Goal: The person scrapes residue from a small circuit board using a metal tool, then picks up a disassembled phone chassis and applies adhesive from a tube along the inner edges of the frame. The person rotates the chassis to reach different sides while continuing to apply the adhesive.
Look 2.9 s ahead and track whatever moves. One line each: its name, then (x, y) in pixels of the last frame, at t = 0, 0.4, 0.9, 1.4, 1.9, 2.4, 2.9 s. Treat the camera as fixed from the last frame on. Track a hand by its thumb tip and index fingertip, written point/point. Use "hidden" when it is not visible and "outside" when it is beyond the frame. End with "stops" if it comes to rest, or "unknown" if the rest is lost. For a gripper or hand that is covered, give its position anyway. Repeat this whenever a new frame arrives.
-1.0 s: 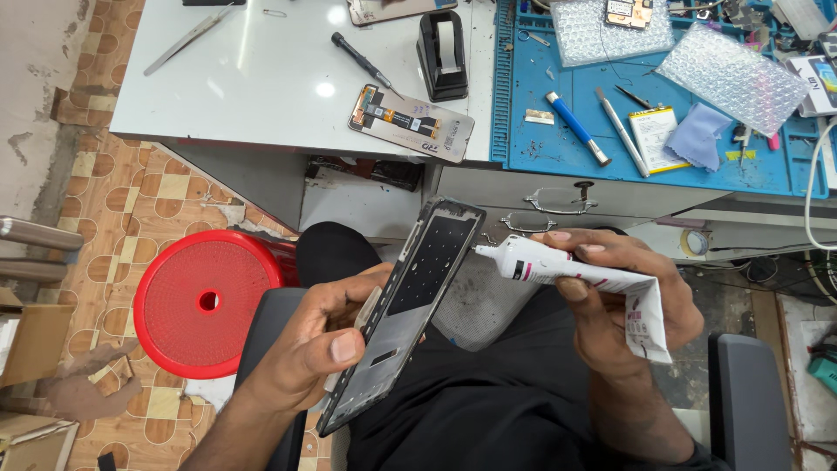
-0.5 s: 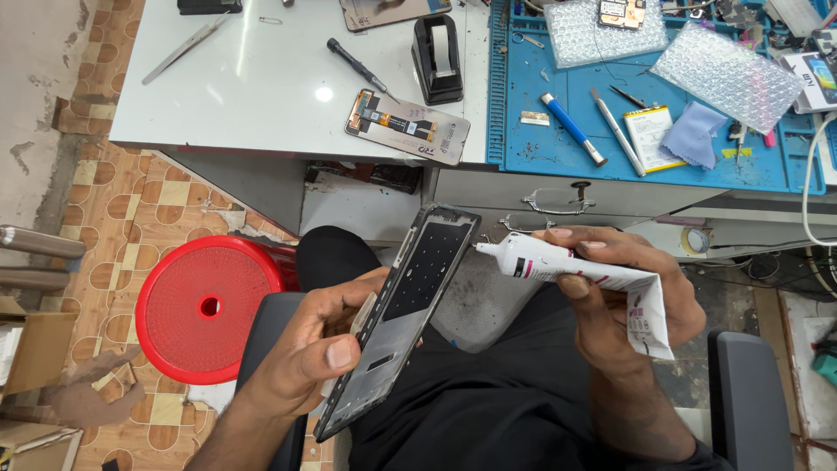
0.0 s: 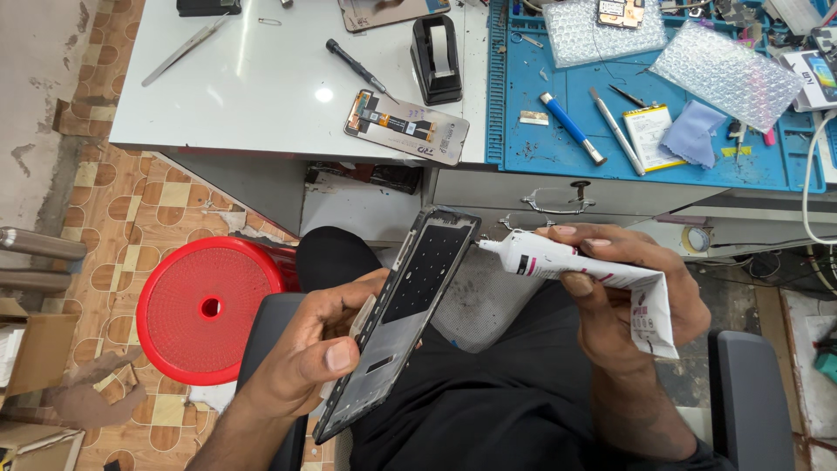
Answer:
black and silver phone chassis: (398, 319) (398, 318) (396, 321) (375, 328) (387, 302) (380, 293) (371, 294)
white adhesive tube: (587, 271) (594, 265) (600, 248) (606, 169) (589, 145) (594, 145) (581, 250)
left hand: (344, 347)/(416, 306) (342, 349)/(417, 307) (336, 347)/(414, 318) (305, 339)/(406, 315) (317, 307)/(413, 296) (314, 300)/(418, 290) (307, 291)/(407, 306)
right hand: (569, 266)/(598, 244) (577, 262)/(603, 239) (588, 247)/(612, 223) (605, 162)/(617, 148) (576, 137)/(584, 122) (595, 136)/(592, 121) (569, 253)/(583, 225)

